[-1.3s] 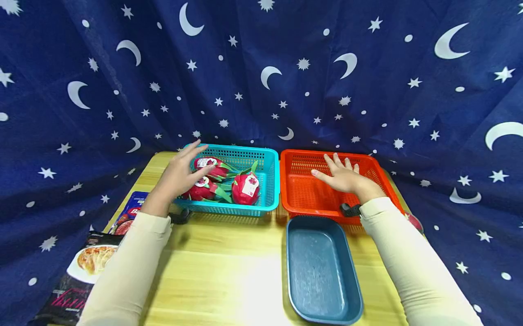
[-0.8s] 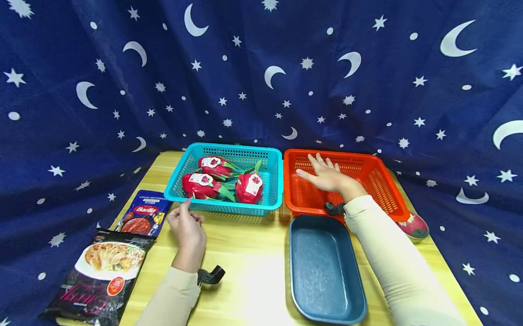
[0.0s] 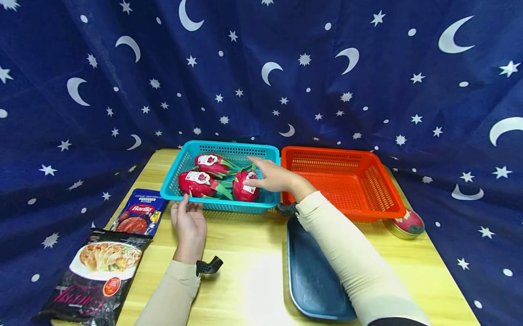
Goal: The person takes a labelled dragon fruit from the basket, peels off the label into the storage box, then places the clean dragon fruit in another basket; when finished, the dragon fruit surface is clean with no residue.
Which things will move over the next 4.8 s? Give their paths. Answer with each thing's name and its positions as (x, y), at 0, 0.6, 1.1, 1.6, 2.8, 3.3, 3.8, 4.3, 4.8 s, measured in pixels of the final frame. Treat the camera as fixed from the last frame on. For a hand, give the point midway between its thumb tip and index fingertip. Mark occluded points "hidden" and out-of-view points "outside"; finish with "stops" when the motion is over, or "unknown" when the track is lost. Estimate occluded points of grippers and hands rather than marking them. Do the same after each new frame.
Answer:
pink dragon fruit: (197, 184) (197, 184) (196, 183) (195, 183) (192, 181) (182, 175) (191, 172) (207, 173) (210, 182)
white and pink fruit label: (198, 177) (198, 177) (197, 176) (197, 177) (189, 172) (179, 164) (187, 161) (203, 163) (207, 171)
right hand: (250, 169) (214, 183) (217, 187) (216, 189) (209, 179) (201, 169) (209, 168) (225, 169) (231, 177)

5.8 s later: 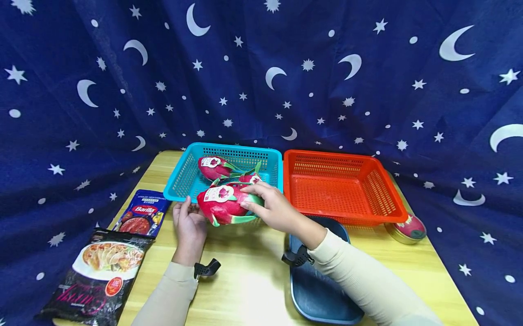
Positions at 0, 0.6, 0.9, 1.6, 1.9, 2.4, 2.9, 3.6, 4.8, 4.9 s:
pink dragon fruit: (223, 205) (230, 227) (233, 233) (235, 241) (238, 243) (240, 242) (231, 241) stops
white and pink fruit label: (220, 194) (226, 218) (228, 224) (229, 234) (235, 235) (240, 236) (231, 236) (238, 232) stops
left hand: (188, 201) (188, 199) (188, 200) (188, 200) (188, 199) (188, 200) (188, 200) (196, 203) (242, 233) (242, 234)
right hand: (245, 199) (251, 222) (254, 228) (254, 236) (259, 239) (264, 242) (256, 244) (263, 244) (256, 238) (254, 238)

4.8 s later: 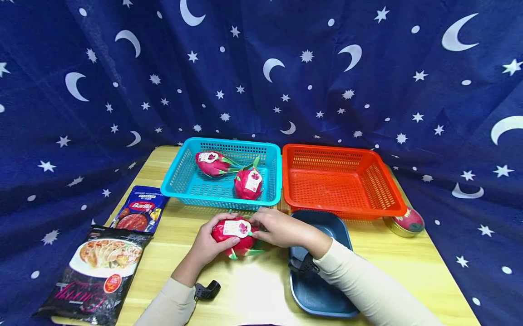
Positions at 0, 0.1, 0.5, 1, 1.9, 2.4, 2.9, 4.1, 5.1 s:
pink dragon fruit: (233, 235) (233, 235) (233, 235) (233, 235) (236, 235) (236, 235) (236, 235) (237, 235) (217, 221)
white and pink fruit label: (237, 228) (237, 228) (236, 228) (263, 237) (309, 236) stops
left hand: (241, 230) (241, 230) (241, 231) (241, 230) (241, 229) (241, 229) (241, 229) (241, 229) (216, 215)
right hand: (255, 234) (253, 234) (249, 230) (277, 237) (326, 231) (361, 221) (386, 217) stops

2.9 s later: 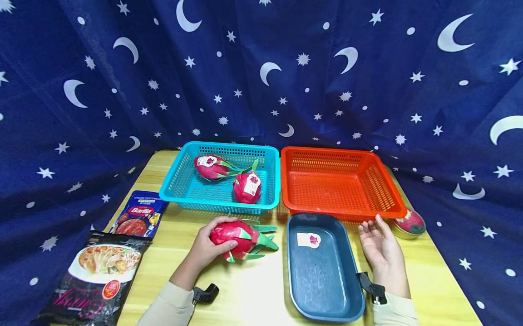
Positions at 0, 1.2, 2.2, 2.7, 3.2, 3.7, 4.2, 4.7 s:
pink dragon fruit: (234, 239) (234, 238) (213, 225) (288, 168) (317, 165) (311, 171) stops
left hand: (239, 233) (239, 233) (213, 219) (292, 159) (327, 157) (320, 164) (316, 167) (319, 169)

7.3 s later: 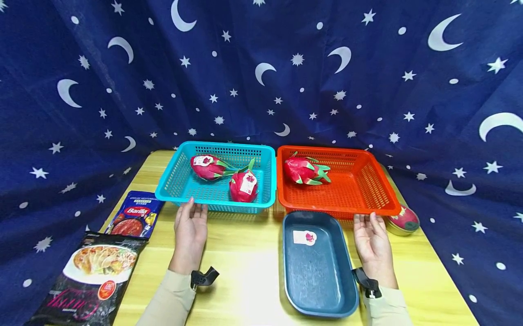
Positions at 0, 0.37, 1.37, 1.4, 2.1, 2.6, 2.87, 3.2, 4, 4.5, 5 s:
pink dragon fruit: (244, 187) (244, 187) (244, 187) (244, 187) (244, 187) (244, 187) (243, 187) (240, 187) (233, 180) (234, 180) (232, 176)
right hand: (383, 216) (384, 216) (365, 228) (361, 228) (276, 178) (254, 172) (255, 172) (254, 173) (247, 176) (249, 176) (247, 171)

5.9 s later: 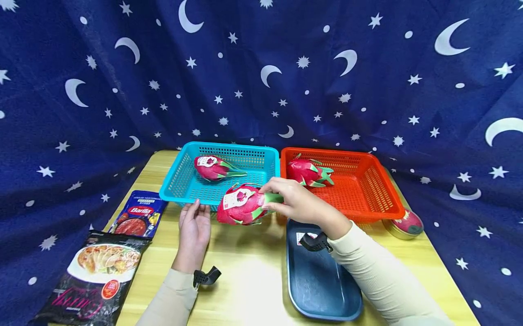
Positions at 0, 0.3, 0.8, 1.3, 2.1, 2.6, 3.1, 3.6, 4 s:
pink dragon fruit: (241, 205) (236, 229) (234, 241) (234, 245) (240, 248) stops
left hand: (197, 204) (197, 203) (198, 203) (198, 203) (198, 203) (218, 208) (248, 248) (251, 253) (251, 254)
right hand: (266, 205) (260, 226) (254, 237) (258, 241) (269, 250) (269, 249) (269, 249) (264, 240) (253, 244)

